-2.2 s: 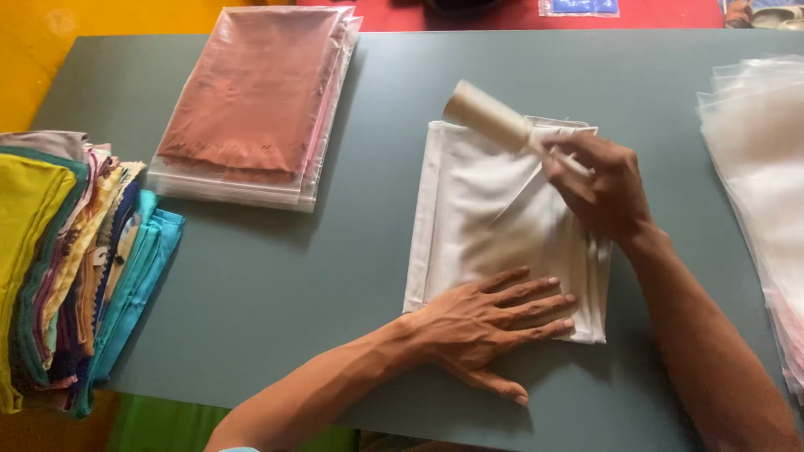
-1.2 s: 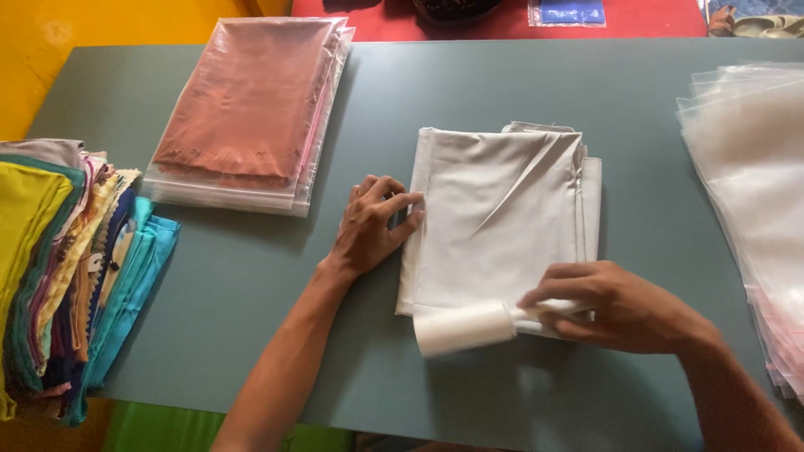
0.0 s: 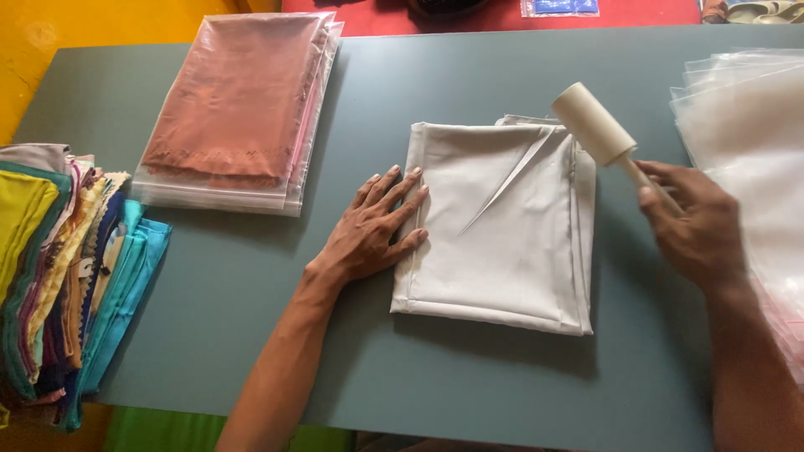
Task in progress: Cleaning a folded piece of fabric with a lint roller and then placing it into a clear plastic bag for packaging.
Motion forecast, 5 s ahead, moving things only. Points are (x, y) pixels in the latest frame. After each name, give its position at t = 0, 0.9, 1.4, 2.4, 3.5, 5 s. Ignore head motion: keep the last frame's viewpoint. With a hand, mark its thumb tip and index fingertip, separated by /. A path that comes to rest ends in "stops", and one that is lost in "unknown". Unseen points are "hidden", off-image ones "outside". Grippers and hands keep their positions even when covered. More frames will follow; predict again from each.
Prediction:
white lint roller: (601, 132) (558, 185) (473, 287) (555, 272) (591, 146) (532, 190)
folded white fabric: (495, 226) (496, 226) (496, 223) (496, 223) (495, 225) (488, 261)
left hand: (424, 234)/(427, 187) (416, 220)/(422, 180) (412, 217)/(419, 178) (412, 219)/(419, 177) (415, 241)/(397, 203) (459, 255)/(442, 180)
right hand: (646, 189)/(641, 165) (623, 223)/(611, 201) (558, 301)/(524, 283) (641, 276)/(604, 266) (571, 233)/(613, 226) (571, 242)/(580, 224)

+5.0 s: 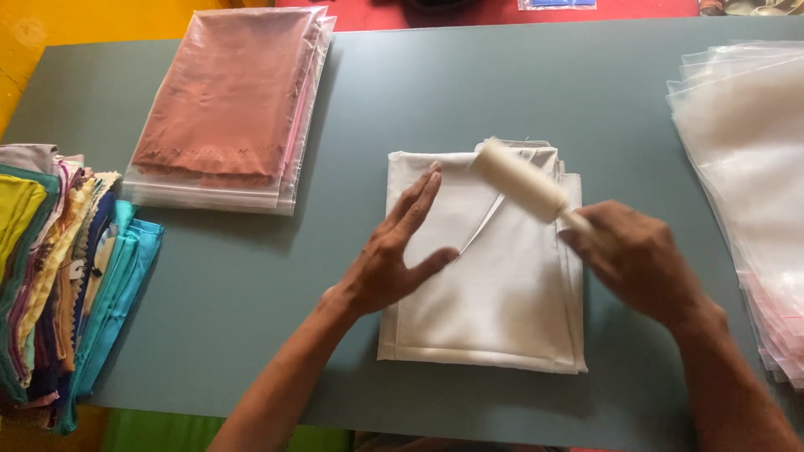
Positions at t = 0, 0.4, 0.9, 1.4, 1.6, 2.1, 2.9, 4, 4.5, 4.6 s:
white lint roller: (528, 186) (545, 181) (662, 191) (692, 219) (692, 220) (696, 208) (742, 141) hidden (512, 209) (564, 167)
clear zip plastic bag: hidden hidden hidden hidden hidden hidden hidden outside (553, 220) (508, 224)
left hand: (454, 253)/(436, 177) (458, 255)/(446, 183) (412, 208)/(405, 178) (412, 210)/(406, 183) (412, 209)/(407, 183) (412, 211)/(407, 184) (412, 210)/(406, 183) (422, 214)/(420, 186) (470, 274)/(465, 204) (440, 230)/(441, 206)
right hand: (568, 238)/(576, 220) (587, 231)/(580, 226) (682, 238)/(685, 246) (692, 268)/(713, 277) (673, 267)/(714, 268) (702, 264)/(724, 279) (711, 212)/(762, 197) (779, 224)/(767, 178) (472, 275)/(477, 270) (551, 233)/(534, 243)

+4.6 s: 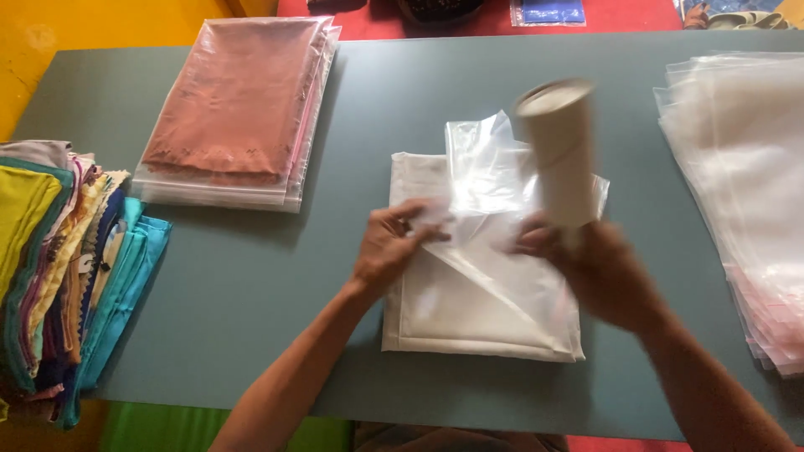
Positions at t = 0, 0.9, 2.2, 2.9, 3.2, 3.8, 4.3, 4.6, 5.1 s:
white lint roller: (562, 163) (796, 165) (793, 182) stops
folded white fabric: (484, 260) (484, 260) (484, 260) (484, 260) (484, 260) (484, 254) (489, 254) (486, 254) (505, 267)
clear zip plastic bag: (509, 220) (425, 194) (486, 122) (482, 114) (464, 108) (415, 79) stops
left hand: (444, 227)/(444, 204) (362, 179)/(344, 137) (483, 229)/(470, 201) (456, 170)/(451, 176) (422, 138)/(429, 129) (392, 122)/(392, 115) (393, 126)/(395, 117) (396, 128)/(398, 118) (403, 131)/(404, 126)
right hand: (550, 228)/(534, 238) (758, 185)/(777, 185) (578, 184)/(587, 181) (519, 204)/(501, 180) (505, 214)/(500, 194) (511, 211)/(555, 202) (537, 186)/(550, 181) (522, 186)/(534, 196) (573, 216)/(559, 201)

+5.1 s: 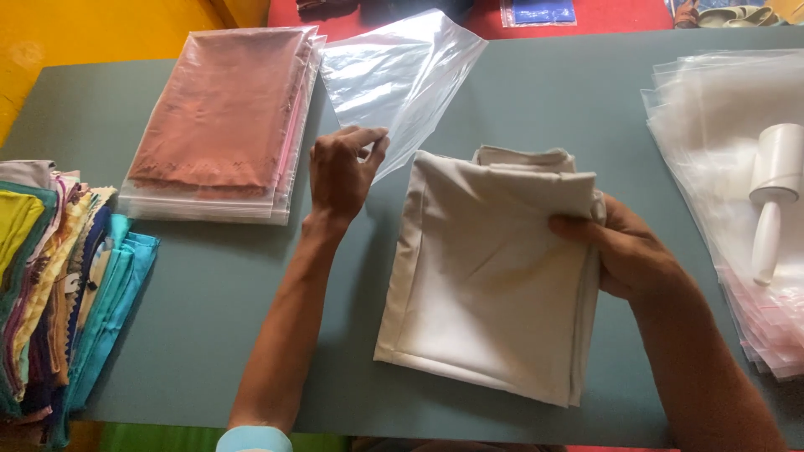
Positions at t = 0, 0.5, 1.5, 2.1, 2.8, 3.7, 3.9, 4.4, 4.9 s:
clear zip plastic bag: (397, 88) (415, 96) (418, 120) (448, 122) (491, 127) stops
left hand: (386, 139)/(387, 133) (410, 157)/(412, 150) (462, 185)/(482, 157) (495, 185)/(505, 169) (528, 211)/(532, 211) (477, 196)/(510, 166) (499, 198)/(536, 175) (575, 300)/(591, 246) (413, 202)/(397, 184)
right hand: (558, 221)/(543, 205) (554, 206)/(539, 194) (548, 201)/(543, 193) (540, 201)/(544, 177) (543, 188)/(577, 168) (562, 221)/(593, 186) (584, 227)/(577, 223) (586, 212)/(573, 202) (580, 176)/(580, 169)

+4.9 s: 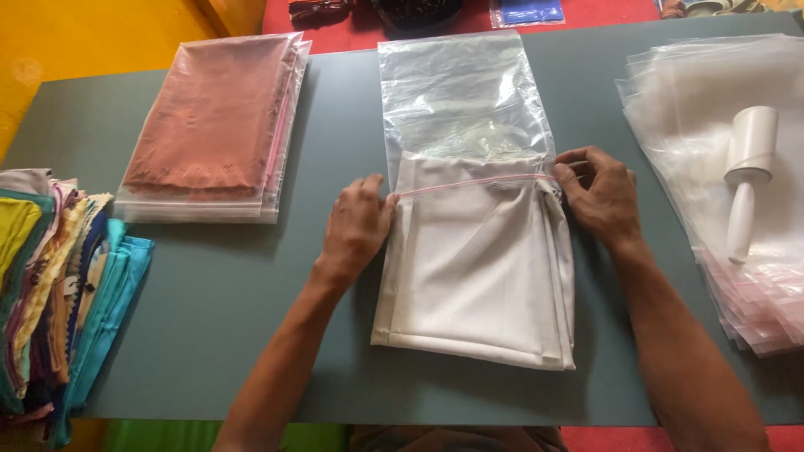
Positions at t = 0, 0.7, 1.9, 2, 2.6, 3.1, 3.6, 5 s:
folded white fabric: (476, 260) (456, 279) (447, 274) (446, 271) (455, 275) (457, 276) (455, 278) (479, 288)
clear zip plastic bag: (464, 116) (473, 127) (471, 125) (471, 123) (460, 122) (467, 124) (464, 120) (454, 145)
left hand: (396, 197)/(381, 180) (503, 277)/(495, 256) (515, 310)/(533, 253) (521, 310)/(526, 248) (492, 215)/(523, 187) (493, 227)/(529, 194) (430, 206)/(445, 189) (396, 249)/(410, 241)
right hand: (557, 164)/(557, 158) (544, 208)/(543, 209) (545, 204)/(551, 201) (539, 213)/(554, 217) (524, 220)/(544, 210) (528, 208)/(542, 186) (500, 215)/(545, 178) (524, 213)/(536, 168)

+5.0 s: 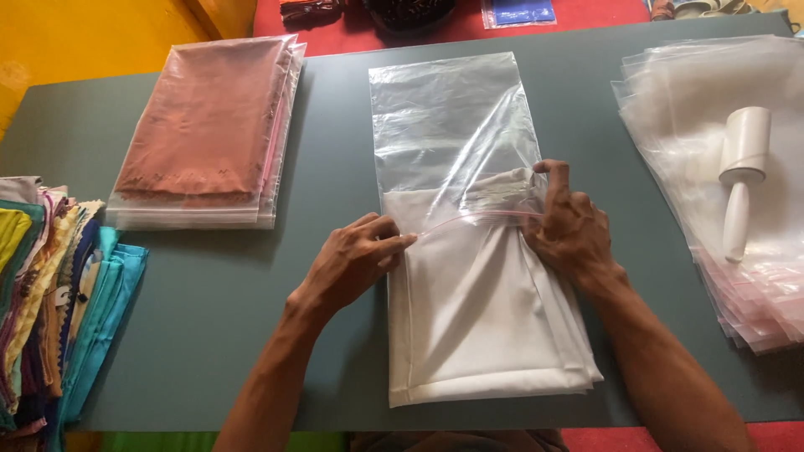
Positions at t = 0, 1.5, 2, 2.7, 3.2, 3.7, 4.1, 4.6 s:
folded white fabric: (481, 291) (472, 258) (473, 251) (468, 256) (468, 260) (457, 247) (447, 221) (446, 218)
clear zip plastic bag: (455, 148) (445, 127) (436, 133) (430, 128) (427, 132) (431, 126) (438, 111) (437, 113)
left hand: (397, 253)/(411, 245) (398, 236)/(402, 216) (399, 251)/(390, 251) (487, 202)/(497, 188) (504, 198)/(515, 184) (505, 202)/(510, 197) (502, 208)/(517, 186) (382, 215)/(394, 191)
right hand: (525, 216)/(537, 171) (424, 244)/(414, 202) (422, 231)/(426, 204) (460, 237)/(479, 209) (479, 255)/(501, 196) (450, 266)/(460, 222) (445, 229)/(468, 204) (407, 254)/(407, 197)

